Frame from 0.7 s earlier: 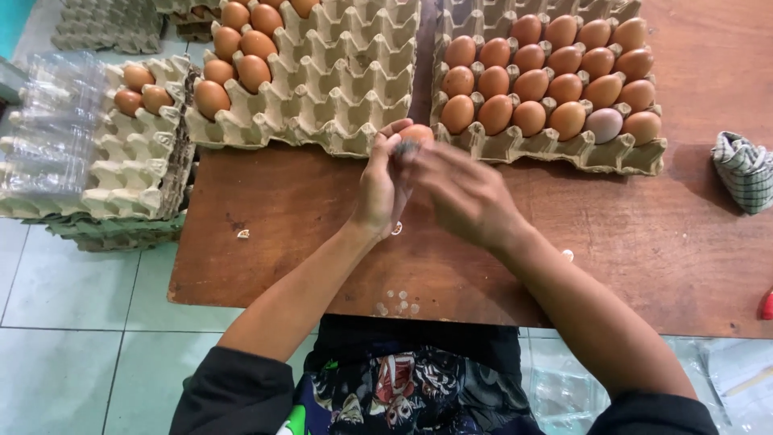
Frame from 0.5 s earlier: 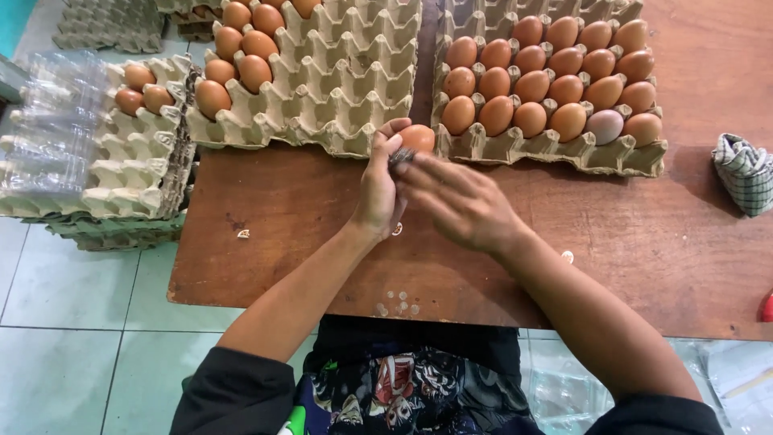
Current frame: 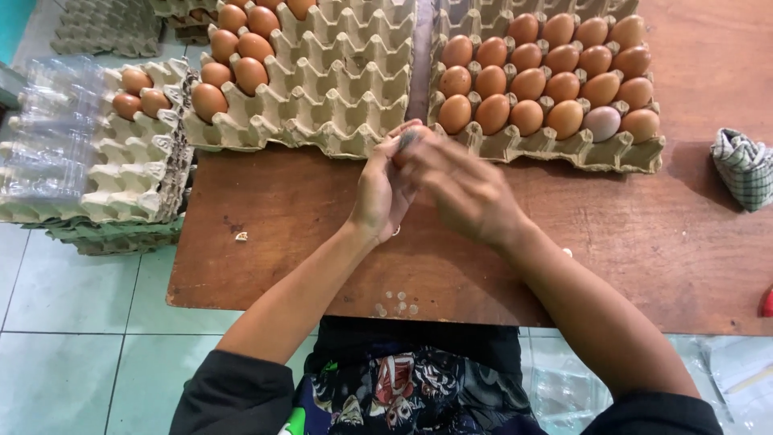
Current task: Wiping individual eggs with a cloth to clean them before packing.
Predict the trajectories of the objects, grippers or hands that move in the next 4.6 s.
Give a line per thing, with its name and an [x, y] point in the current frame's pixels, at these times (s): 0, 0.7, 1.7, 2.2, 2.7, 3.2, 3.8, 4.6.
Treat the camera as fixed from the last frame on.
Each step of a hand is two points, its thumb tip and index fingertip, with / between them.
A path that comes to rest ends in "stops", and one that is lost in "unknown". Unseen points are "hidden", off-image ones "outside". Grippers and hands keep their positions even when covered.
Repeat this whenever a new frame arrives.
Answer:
brown egg: [408, 145] [411, 152] [417, 157] [409, 158] [413, 163] [415, 157] [408, 159] [400, 161]
small grey scouring pad: [408, 140] [424, 122] [435, 122] [423, 157] [428, 146] [435, 148] [432, 140] [423, 144]
left hand: [396, 138]/[414, 122] [390, 134]/[415, 119] [404, 136]/[422, 124] [399, 132]/[421, 129] [395, 128]/[424, 140] [399, 127]/[427, 132] [383, 141]/[420, 152] [387, 139]/[412, 135]
right hand: [421, 179]/[407, 175] [438, 154]/[422, 144] [440, 158]/[427, 135] [426, 175]/[417, 145] [427, 160]/[432, 115] [429, 167]/[431, 131] [439, 173]/[419, 144] [432, 174]/[414, 150]

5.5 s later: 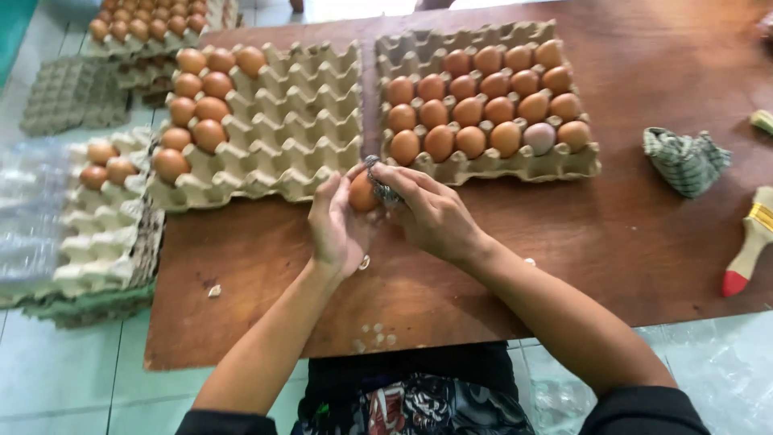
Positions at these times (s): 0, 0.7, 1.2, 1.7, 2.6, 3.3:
small grey scouring pad: [382, 182] [374, 191] [375, 184] [365, 189] [368, 189] [348, 193]
left hand: [333, 172]/[370, 161] [350, 172]/[369, 164] [356, 171]/[371, 174] [342, 169]/[355, 167] [326, 162]/[344, 173] [302, 173]/[350, 165]
right hand: [384, 202]/[376, 170] [383, 206]/[370, 184] [387, 194]/[374, 171] [382, 213]/[358, 197] [376, 208]/[363, 179] [371, 215]/[346, 200]

